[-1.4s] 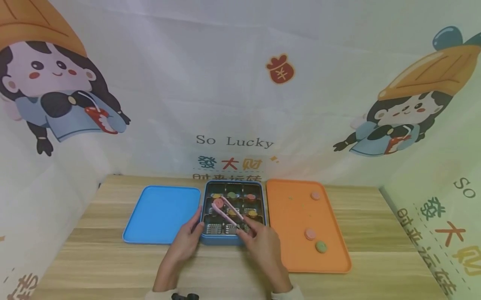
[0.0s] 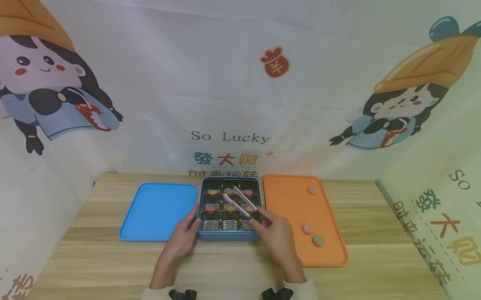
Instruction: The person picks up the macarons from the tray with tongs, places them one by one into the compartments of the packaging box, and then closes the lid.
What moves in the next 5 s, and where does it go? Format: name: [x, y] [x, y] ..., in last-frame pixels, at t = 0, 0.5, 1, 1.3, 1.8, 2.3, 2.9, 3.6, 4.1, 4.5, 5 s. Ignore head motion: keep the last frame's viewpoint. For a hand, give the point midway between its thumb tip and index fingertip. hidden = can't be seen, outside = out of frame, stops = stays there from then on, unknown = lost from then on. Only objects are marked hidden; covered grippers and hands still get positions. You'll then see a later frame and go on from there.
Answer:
pink-tipped tongs: [250, 210] [276, 212] [299, 218] [316, 224] [333, 239] [345, 255] [344, 259] [337, 247] [317, 238] [301, 231] [280, 224]
green macaron: [318, 240] [318, 240] [318, 240] [318, 240] [318, 240] [318, 240] [319, 239] [312, 226] [292, 216] [275, 211] [253, 210]
right hand: [247, 210] [270, 211] [291, 216] [306, 223] [325, 239] [335, 254] [335, 255] [327, 246] [309, 236] [293, 228] [275, 221]

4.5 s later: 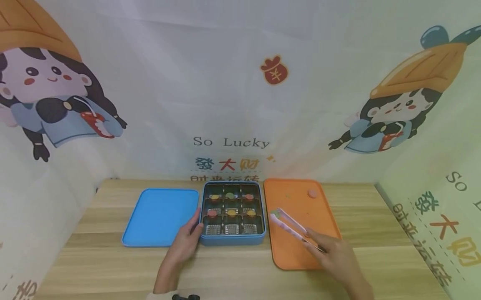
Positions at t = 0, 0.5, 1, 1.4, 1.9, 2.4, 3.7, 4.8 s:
pink-tipped tongs: [302, 233] [282, 227] [280, 231] [276, 233] [276, 232] [277, 232] [332, 241] [320, 230]
green macaron: [277, 214] [255, 213] [253, 221] [249, 224] [249, 223] [250, 223] [252, 228] [252, 228]
pink macaron: [308, 230] [308, 230] [308, 230] [308, 230] [308, 230] [308, 230] [308, 230] [297, 214]
right hand: [294, 231] [277, 224] [276, 227] [271, 229] [270, 229] [272, 228] [322, 236] [312, 228]

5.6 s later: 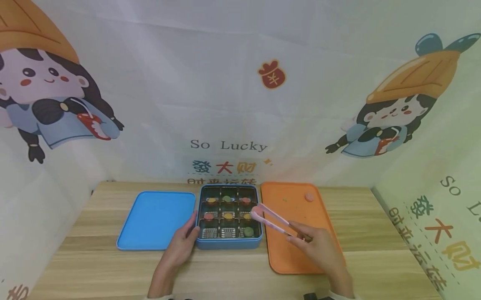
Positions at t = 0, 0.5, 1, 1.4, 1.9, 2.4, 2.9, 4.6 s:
pink-tipped tongs: [284, 226] [274, 228] [268, 230] [265, 232] [260, 235] [258, 237] [259, 237] [305, 208]
pink macaron: [258, 211] [248, 215] [242, 217] [239, 221] [234, 224] [232, 226] [232, 226] [228, 232]
right hand: [278, 226] [270, 227] [265, 228] [262, 230] [258, 232] [256, 234] [256, 234] [299, 211]

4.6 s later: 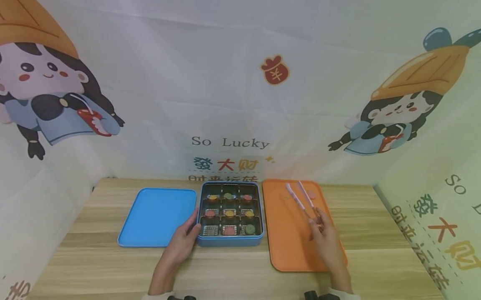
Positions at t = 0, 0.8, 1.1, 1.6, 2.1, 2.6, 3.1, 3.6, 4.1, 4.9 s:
pink-tipped tongs: [307, 206] [322, 214] [321, 214] [320, 212] [317, 211] [312, 208] [307, 206] [299, 205] [295, 205] [292, 207]
pink macaron: [312, 195] [312, 195] [313, 195] [312, 194] [308, 195] [299, 191] [290, 187] [279, 186] [274, 187] [269, 188]
right hand: [301, 209] [315, 215] [313, 219] [312, 217] [310, 216] [307, 214] [302, 212] [297, 211] [294, 212] [290, 211]

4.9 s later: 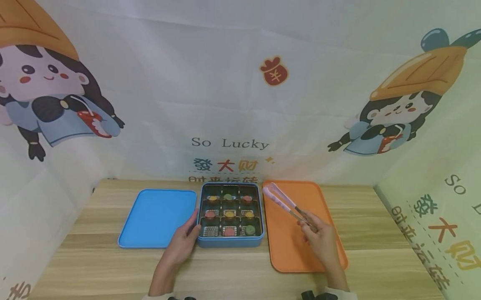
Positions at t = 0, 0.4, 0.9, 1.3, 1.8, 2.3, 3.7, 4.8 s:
pink-tipped tongs: [292, 208] [288, 208] [282, 210] [274, 214] [262, 222] [254, 225] [247, 229] [242, 233]
pink macaron: [269, 188] [264, 191] [258, 193] [248, 200] [233, 210] [226, 215] [217, 221] [212, 225]
right hand: [290, 212] [287, 213] [282, 215] [277, 218] [265, 223] [259, 226] [252, 230] [248, 232]

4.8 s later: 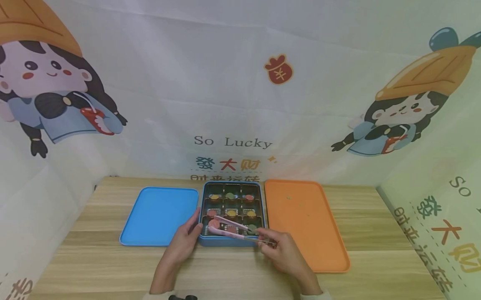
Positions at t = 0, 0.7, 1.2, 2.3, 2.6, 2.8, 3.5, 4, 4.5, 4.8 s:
pink-tipped tongs: [243, 232] [244, 232] [244, 233] [243, 235] [244, 235] [250, 233] [289, 216] [301, 220] [307, 226] [309, 230]
right hand: [250, 232] [250, 231] [250, 232] [248, 232] [249, 232] [255, 232] [287, 221] [299, 222] [305, 227] [306, 235]

